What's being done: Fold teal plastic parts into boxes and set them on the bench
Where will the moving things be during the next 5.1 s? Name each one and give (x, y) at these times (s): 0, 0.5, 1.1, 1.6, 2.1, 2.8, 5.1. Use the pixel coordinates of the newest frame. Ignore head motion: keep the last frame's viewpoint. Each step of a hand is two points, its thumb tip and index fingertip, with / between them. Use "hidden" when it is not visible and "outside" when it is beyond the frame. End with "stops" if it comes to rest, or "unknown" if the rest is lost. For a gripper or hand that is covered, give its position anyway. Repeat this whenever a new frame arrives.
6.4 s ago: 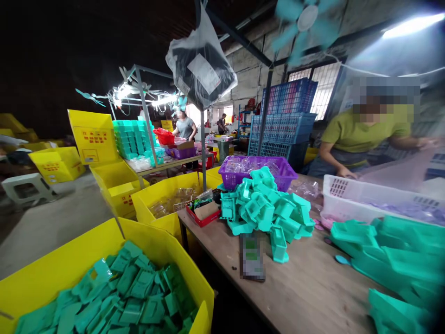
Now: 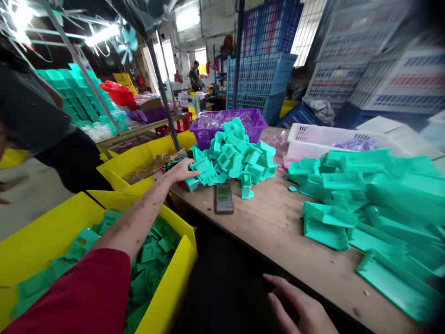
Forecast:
teal plastic half with rounded lobe: (197, 177) (197, 175) (199, 190) (192, 190) (225, 207) outside hidden
teal rectangular plastic tray half: (398, 284) (398, 284) hidden hidden (337, 292) (316, 272) (321, 292)
left hand: (200, 171)/(196, 167) (199, 160)/(193, 159) (194, 171)/(186, 166) (193, 189)/(186, 188) (223, 218)/(211, 204) (280, 313)/(279, 292) unknown
right hand: (270, 297)/(263, 280) (269, 278)/(259, 267) unknown

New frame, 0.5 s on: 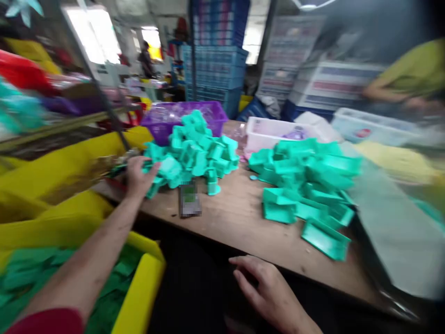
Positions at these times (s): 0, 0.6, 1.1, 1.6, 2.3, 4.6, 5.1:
teal plastic half with rounded lobe: (159, 178) (163, 194) (155, 196) (191, 212) (278, 326) hidden hidden
teal rectangular plastic tray half: (325, 239) hidden hidden (295, 268) (278, 255) (283, 283) (283, 290)
left hand: (159, 160)/(152, 160) (154, 174)/(144, 169) (155, 194)/(146, 195) (188, 227)/(174, 212) (251, 318)/(249, 297) unknown

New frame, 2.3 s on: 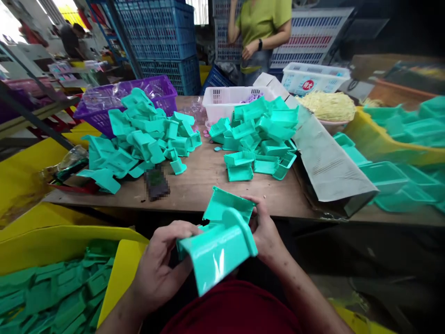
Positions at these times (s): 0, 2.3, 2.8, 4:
teal plastic half with rounded lobe: (218, 250) hidden hidden (214, 265)
teal rectangular plastic tray half: (228, 205) (212, 219) (211, 224) (215, 228)
right hand: (225, 232)/(240, 200) (224, 246)/(224, 214) (220, 257)/(219, 218) (217, 297)/(218, 224)

